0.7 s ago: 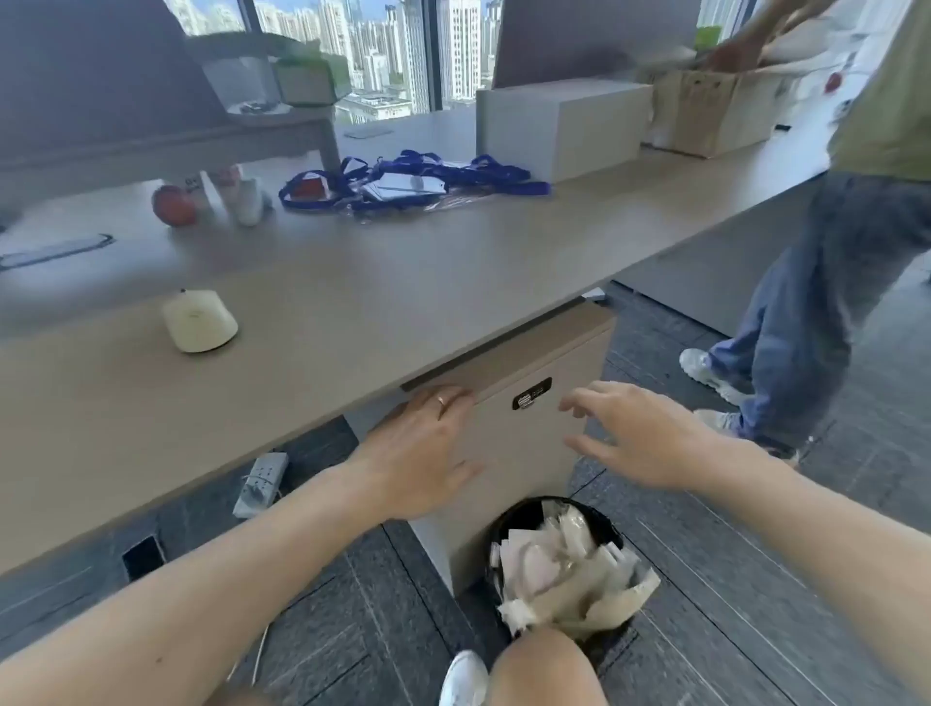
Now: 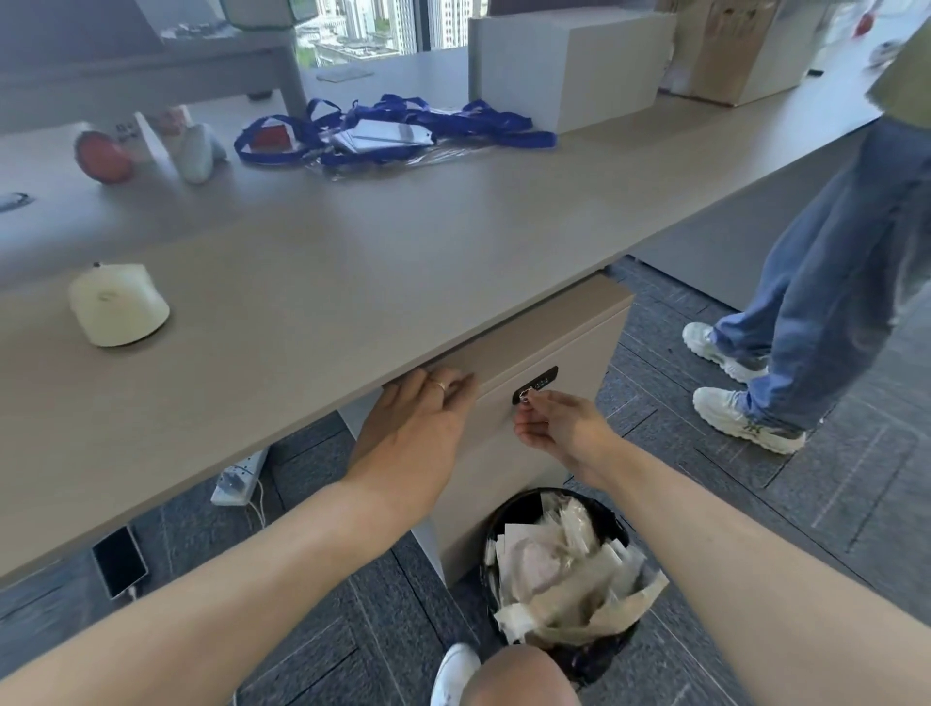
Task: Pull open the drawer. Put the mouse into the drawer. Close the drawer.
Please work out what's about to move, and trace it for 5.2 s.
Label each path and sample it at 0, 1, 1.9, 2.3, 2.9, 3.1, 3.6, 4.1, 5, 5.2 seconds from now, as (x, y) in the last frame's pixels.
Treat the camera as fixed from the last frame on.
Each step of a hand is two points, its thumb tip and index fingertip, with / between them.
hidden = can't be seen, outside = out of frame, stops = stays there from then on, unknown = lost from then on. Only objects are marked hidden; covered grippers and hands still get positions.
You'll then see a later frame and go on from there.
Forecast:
beige drawer with black lock: (532, 396) (651, 522) (656, 549) (659, 546) (659, 546) (659, 546) (659, 546) (659, 546) (659, 546) (663, 539)
cream computer mouse: (119, 303) (119, 303) (119, 303) (119, 303) (34, 295) (46, 296) (280, 250) (630, 393) (599, 507) (599, 507)
left hand: (424, 437)/(477, 357) (444, 461)/(472, 379) (462, 455)/(467, 373) outside outside outside (126, 424)/(119, 345) (381, 366)/(362, 297) (469, 427)/(488, 383) (478, 448)/(466, 380)
right hand: (528, 393)/(522, 408) (681, 540)/(668, 554) (693, 483)/(726, 492) (239, 379)/(315, 331) outside/(58, 250) (67, 325)/(76, 263) (347, 286)/(326, 218) (633, 430)/(637, 348) (605, 413)/(639, 372) (713, 437)/(772, 417)

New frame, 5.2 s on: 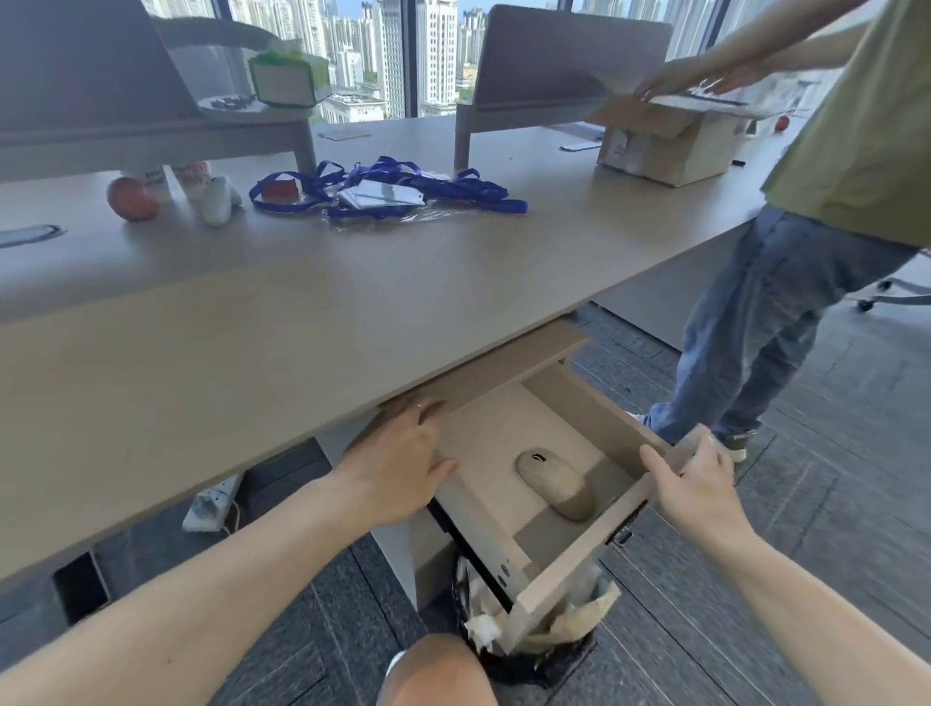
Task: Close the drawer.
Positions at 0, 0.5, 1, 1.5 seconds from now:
beige drawer with black lock: (608, 539) (576, 500) (525, 448) (503, 421)
left hand: (459, 454)/(450, 401) (470, 449)/(450, 409) (439, 435)/(449, 410) (406, 442)/(454, 399)
right hand: (643, 451)/(690, 438) (618, 453)/(622, 427) (556, 400)/(572, 380) (506, 413)/(525, 381)

